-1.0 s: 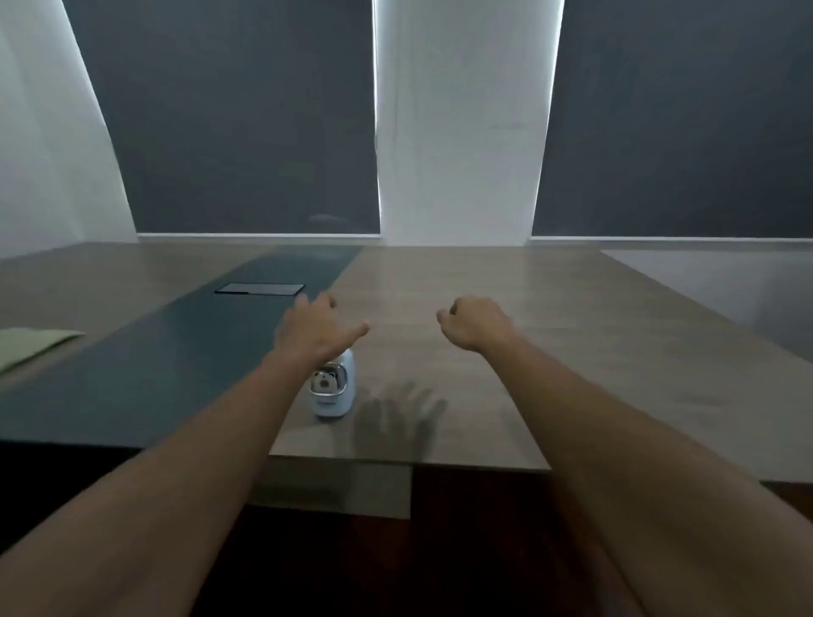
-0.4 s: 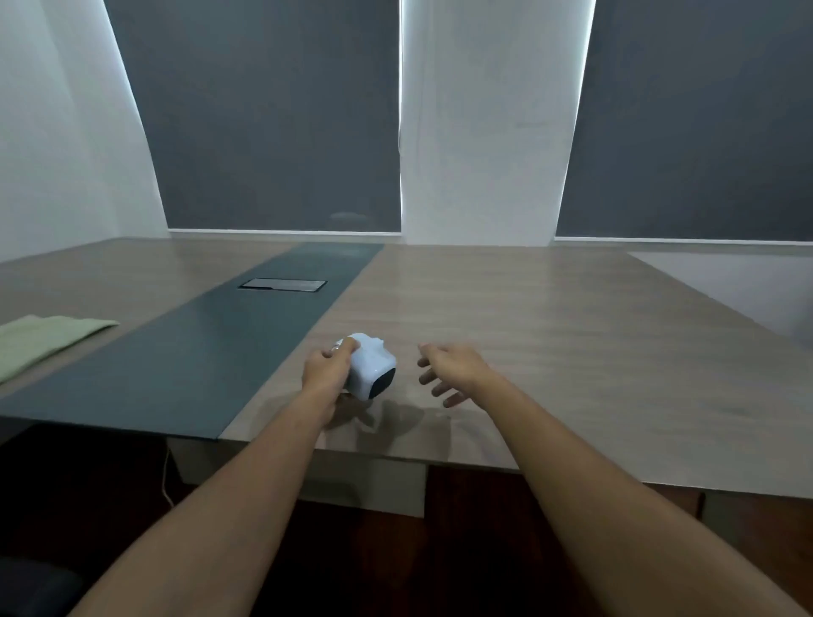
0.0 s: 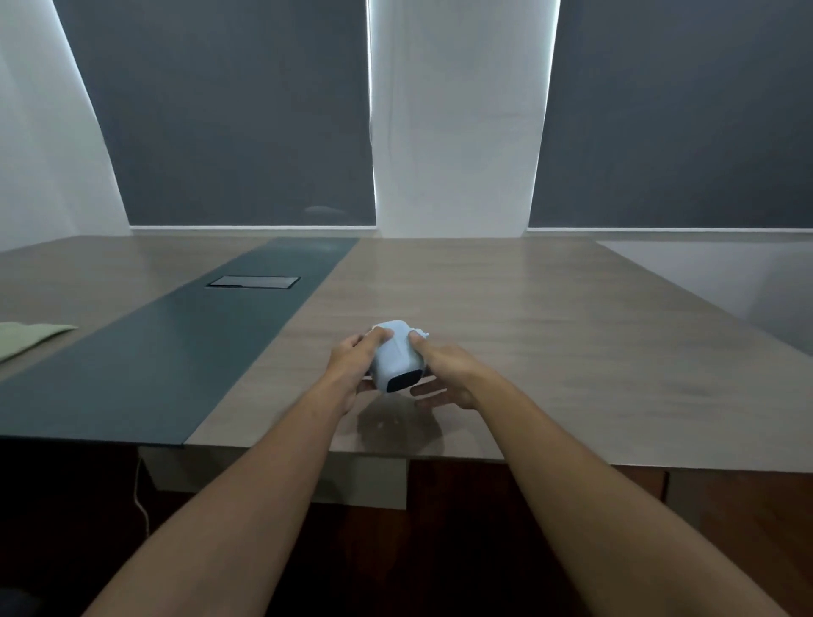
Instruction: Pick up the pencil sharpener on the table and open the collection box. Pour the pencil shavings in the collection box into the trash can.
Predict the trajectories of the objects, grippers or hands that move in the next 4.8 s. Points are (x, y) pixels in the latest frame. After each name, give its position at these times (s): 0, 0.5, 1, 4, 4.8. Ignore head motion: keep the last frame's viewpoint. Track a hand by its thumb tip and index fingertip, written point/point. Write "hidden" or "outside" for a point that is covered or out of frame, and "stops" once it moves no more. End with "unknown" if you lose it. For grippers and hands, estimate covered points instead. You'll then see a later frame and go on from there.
light blue pencil sharpener: (396, 356) (415, 354) (419, 366) hidden (448, 390)
translucent shavings collection box: hidden (467, 358) (496, 358) outside outside
left hand: (391, 335)/(387, 338) (413, 335)/(405, 333) (434, 367)/(410, 339) outside (800, 595)/(772, 577)
right hand: (409, 333)/(406, 361) (479, 336)/(471, 355) (502, 344)/(514, 353) outside outside

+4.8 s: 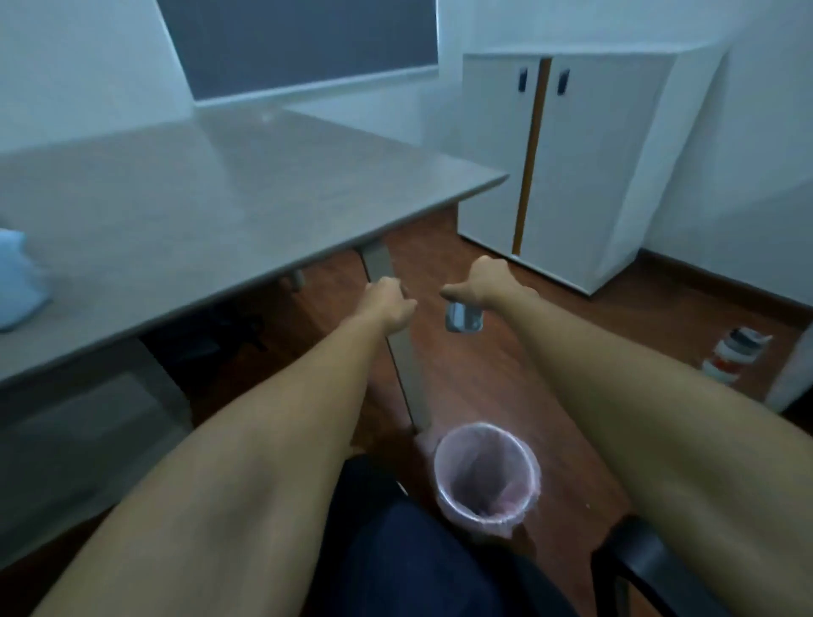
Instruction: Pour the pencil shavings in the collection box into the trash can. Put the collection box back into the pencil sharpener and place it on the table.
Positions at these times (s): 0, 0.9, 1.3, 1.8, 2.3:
light blue pencil sharpener: (18, 280) outside outside outside outside
translucent shavings collection box: (464, 315) (121, 236) (67, 226) (28, 227) hidden
left hand: (416, 299)/(407, 300) (1, 250)/outside outside outside outside
right hand: (434, 292)/(470, 294) (63, 195)/(136, 210) (48, 173)/(105, 202) (5, 181)/(52, 210) outside

